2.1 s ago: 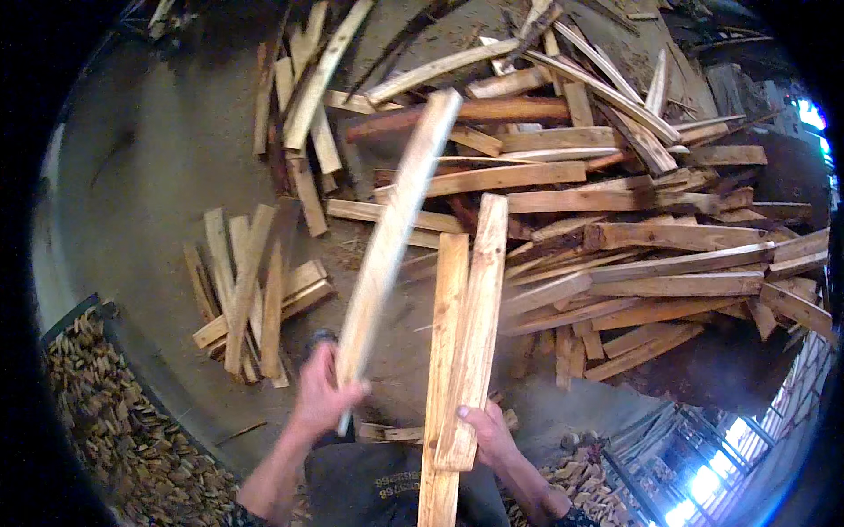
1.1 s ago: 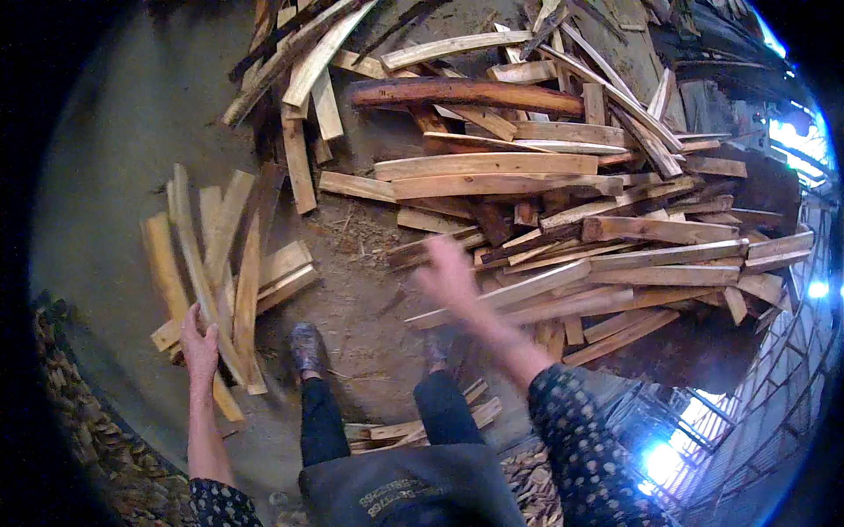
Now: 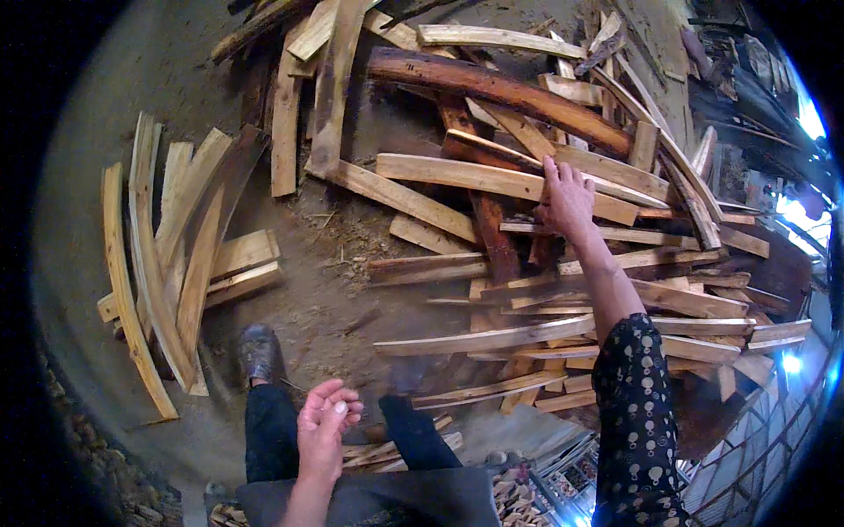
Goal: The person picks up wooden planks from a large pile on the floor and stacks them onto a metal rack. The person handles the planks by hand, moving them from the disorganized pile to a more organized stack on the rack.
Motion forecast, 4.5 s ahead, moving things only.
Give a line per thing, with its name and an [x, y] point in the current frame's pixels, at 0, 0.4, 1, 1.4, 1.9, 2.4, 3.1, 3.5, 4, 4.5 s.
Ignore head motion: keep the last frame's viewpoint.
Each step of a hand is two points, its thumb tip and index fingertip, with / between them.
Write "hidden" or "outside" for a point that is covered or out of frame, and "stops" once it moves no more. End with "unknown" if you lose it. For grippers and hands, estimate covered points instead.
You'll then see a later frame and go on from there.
smooth tan plank: [508, 182] [445, 102] [267, 73] stops
pale plank with dark back: [402, 200] [402, 200] [367, 245] [360, 190] [346, 80] stops
reddish bark slab: [485, 211] [485, 211] [485, 211] [485, 211] [497, 200] [408, 221] [182, 286] stops
pale speckled plank: [485, 339] [485, 339] [485, 339] [485, 339] [485, 339] [485, 339] [485, 339] [485, 339] [485, 339] [499, 354]
thin pale plank: hidden hidden hidden [521, 377] [521, 377] [521, 377] [521, 377] [521, 377] [521, 377] [538, 372]
left hand: [343, 403]/[340, 383] [351, 396]/[349, 378] [339, 404]/[340, 383] [340, 405]/[342, 385] [335, 393]/[336, 374] [345, 399]/[347, 382] [344, 450]/[338, 435] [341, 430]/[336, 409] [413, 359]/[408, 325] [432, 408]/[420, 392]
right hand: [546, 207]/[552, 160] [563, 192]/[562, 155] [412, 255]/[407, 232] [427, 232]/[422, 210] [478, 159]/[487, 135] [386, 254]/[410, 247] [267, 417]/[268, 379] [459, 404]/[462, 405] [473, 380]/[476, 375] [476, 379]/[477, 375]

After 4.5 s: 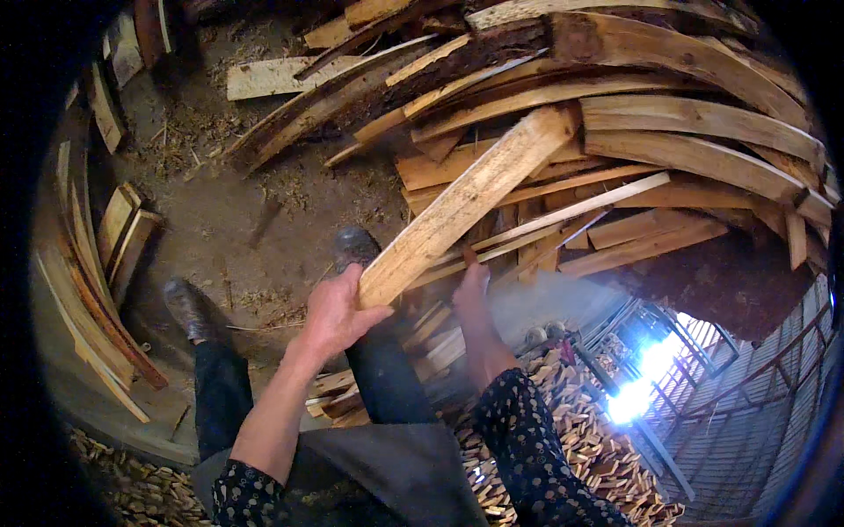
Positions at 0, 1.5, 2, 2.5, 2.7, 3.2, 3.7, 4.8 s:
pale speckled plank: [468, 204] [71, 357] [78, 338] [67, 334] [67, 334] [67, 334] hidden hidden
thin pale plank: [547, 221] [115, 357] [81, 315] [81, 315] [81, 315] hidden hidden hidden
short brown plank: hidden [440, 265] [440, 265] [424, 224] [460, 248] [483, 361] [459, 317] hidden
orange-tan plank: hidden hidden hidden [652, 182] [652, 182] [652, 182] [652, 182] [443, 399]
broad pale plank: hidden hidden [550, 185] [550, 185] [550, 185] [550, 185] [546, 182] [459, 195]
left hand: [385, 311]/[362, 292] [111, 399]/[99, 377] [106, 380]/[95, 369] [279, 277]/[273, 256] [320, 311]/[314, 292] [303, 319]/[298, 299] [445, 209]/[436, 171] [440, 405]/[416, 354]
right hand: [466, 247]/[469, 241] [123, 396]/[131, 380] [200, 346]/[206, 313] [420, 245]/[430, 235] [458, 252]/[448, 240] [473, 354]/[466, 348] [539, 186]/[525, 182] [464, 360]/[446, 325]

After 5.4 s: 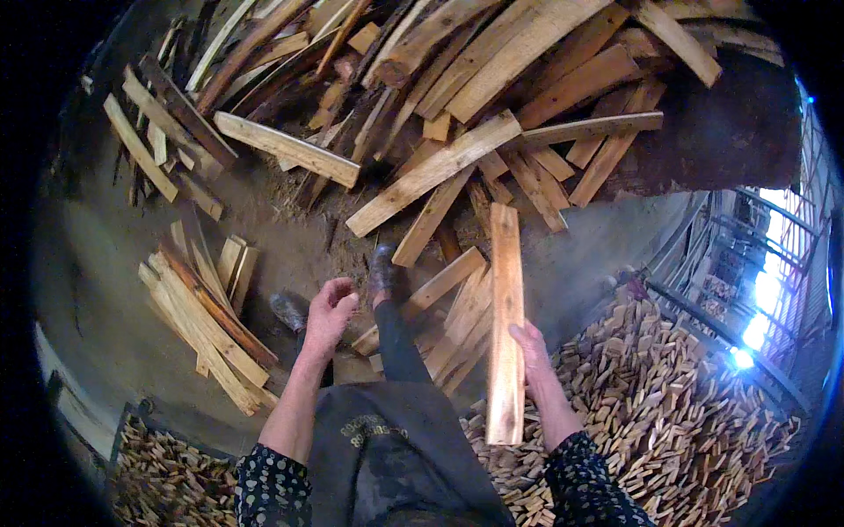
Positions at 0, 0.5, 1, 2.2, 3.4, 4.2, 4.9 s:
orange-tan plank: [505, 323] [445, 284] hidden hidden hidden hidden hidden
broad pale plank: [433, 174] [433, 174] [476, 225] [261, 230] [200, 319] [192, 315] [192, 315]
narrow tan plank: [433, 217] [433, 217] [489, 305] [484, 249] [391, 281] hidden hidden
wide plank with bark end: [442, 33] [442, 33] [442, 33] [442, 33] [442, 33] [451, 29] [356, 53]
light golden plank: hidden hidden hidden hidden hidden [415, 115] [370, 181]
left hand: [354, 296]/[352, 284] [363, 272]/[354, 256] [464, 298]/[457, 276] [309, 306]/[305, 299] [244, 325]/[236, 316] [366, 152]/[343, 134] [293, 358]/[297, 337]
right hand: [512, 327]/[507, 320] [449, 228]/[461, 221] [494, 269]/[488, 267] [480, 280]/[476, 274] [354, 126]/[389, 121] [356, 179]/[350, 164] [396, 292]/[350, 270]

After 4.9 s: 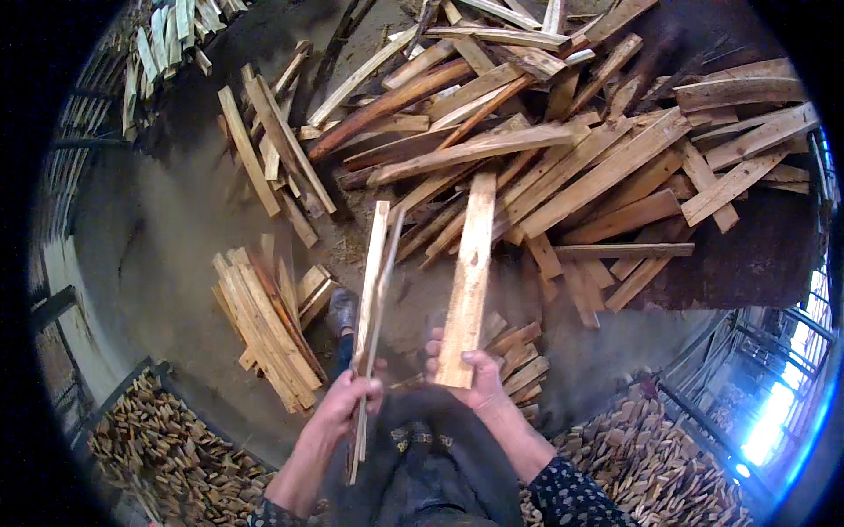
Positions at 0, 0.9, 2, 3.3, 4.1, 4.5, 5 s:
thin bark-edged plank: [373, 316] [313, 182] stops
light golden plank: [468, 277] [323, 250] [352, 304] [261, 335] [262, 324] stops
wide light plank: [600, 178] [600, 178] [600, 178] [600, 178] [600, 178] [503, 225] [487, 265]
thin wide plank: hidden hidden hidden hidden [517, 208] [544, 202] [488, 271]
left hand: [381, 384]/[383, 370] [339, 302]/[325, 272] [373, 312]/[381, 308] [259, 342]/[261, 341] [501, 256]/[535, 256] [494, 238]/[521, 225] [501, 265]/[524, 251]
right hand: [470, 357]/[438, 333] [345, 383]/[346, 347] [426, 331]/[415, 298] [558, 173]/[548, 158] [549, 151]/[547, 133] [564, 185]/[549, 167] [570, 287]/[540, 260]

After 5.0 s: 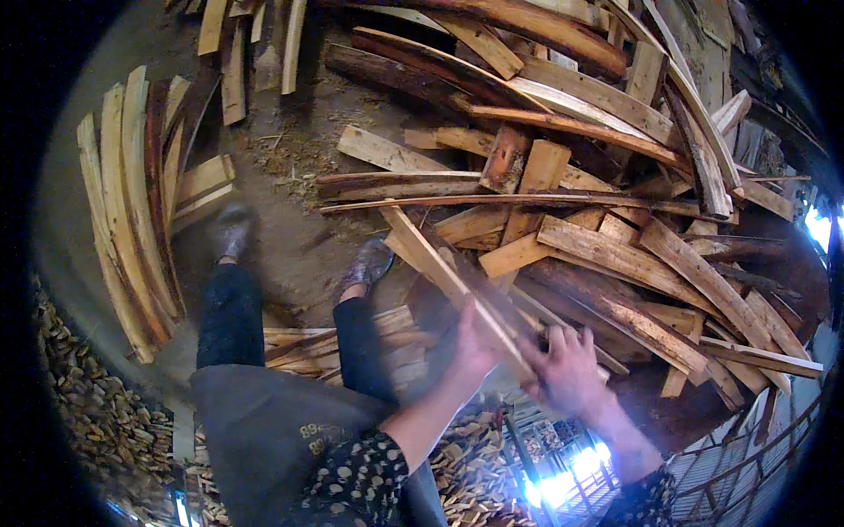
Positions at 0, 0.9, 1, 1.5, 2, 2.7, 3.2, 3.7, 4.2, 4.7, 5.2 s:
wide light plank: [455, 290] [196, 211] [172, 208] [104, 210] [101, 229] [101, 229] [101, 229] hidden hidden hidden hidden
thin wide plank: [442, 279] [227, 249] [205, 207] outside outside outside outside outside outside outside hidden
thin dark bark strip: [501, 200] [501, 200] [501, 200] [501, 200] [501, 200] [471, 321] [77, 359] hidden hidden hidden hidden
rough bark-sided plank: [402, 184] [402, 184] [402, 184] [402, 184] [402, 184] [411, 296] [199, 281] [83, 212] [92, 207] [101, 203] [101, 203]
thick red-brown bark slab: [527, 20] [527, 20] [527, 20] [527, 20] [527, 20] [527, 20] [527, 20] [527, 20] [527, 20] [467, 20] [319, 30]
left hand: [469, 298]/[500, 293] [167, 297]/[187, 253] [151, 292]/[158, 245] [113, 276]/[92, 243] [263, 204]/[266, 158] [365, 371]/[345, 347] [110, 387]/[114, 368] [49, 212]/[56, 182] outside [308, 185]/[311, 169] [301, 66]/[321, 83]
right hand: [536, 386]/[527, 341] [239, 390]/[246, 358] [218, 377]/[231, 352] [232, 125]/[248, 104] [432, 208]/[435, 213] [441, 328]/[414, 299] [177, 316]/[177, 303] [196, 314]/[200, 294] [402, 133]/[419, 118] [504, 51]/[503, 29] [452, 60]/[446, 43]

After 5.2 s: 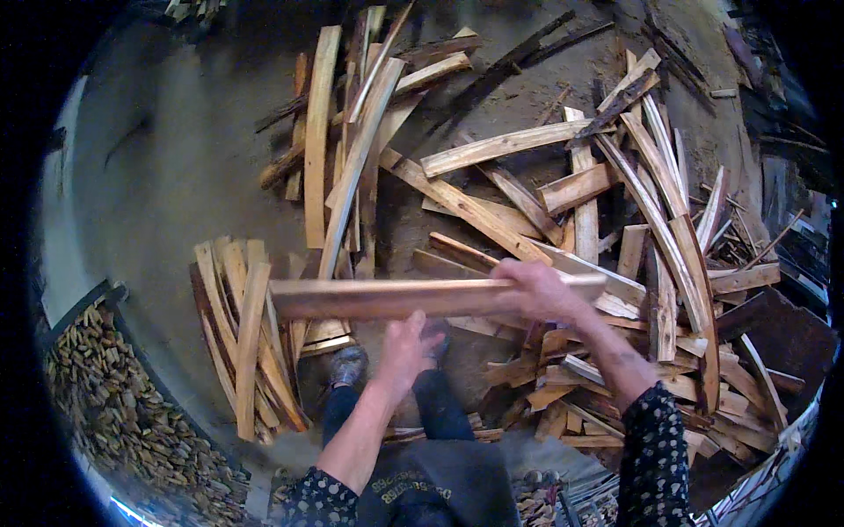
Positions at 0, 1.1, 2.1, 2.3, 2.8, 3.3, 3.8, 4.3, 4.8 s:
thick red-brown bark slab: [429, 298] [298, 170] [275, 300] [272, 295] [247, 322] [265, 259] hidden hidden hidden
straight golden plank: [464, 207] [454, 212] [480, 298] [480, 363] [367, 399] [188, 410] [391, 478] [434, 483] [473, 499]
left hand: [419, 312]/[426, 307] [310, 186]/[295, 167] [330, 210]/[309, 162] [272, 341]/[252, 302] [254, 375]/[230, 344] [210, 405]/[234, 383] [342, 460]/[359, 445] [403, 463]/[402, 452] [526, 427]/[528, 411]
right hand: [504, 298]/[500, 282] [498, 276]/[511, 260] [511, 383]/[515, 371] [506, 433]/[489, 435] [411, 483]/[407, 470] [305, 467]/[305, 435] [369, 526]/[370, 504] [378, 523]/[381, 516] [548, 425]/[560, 417]

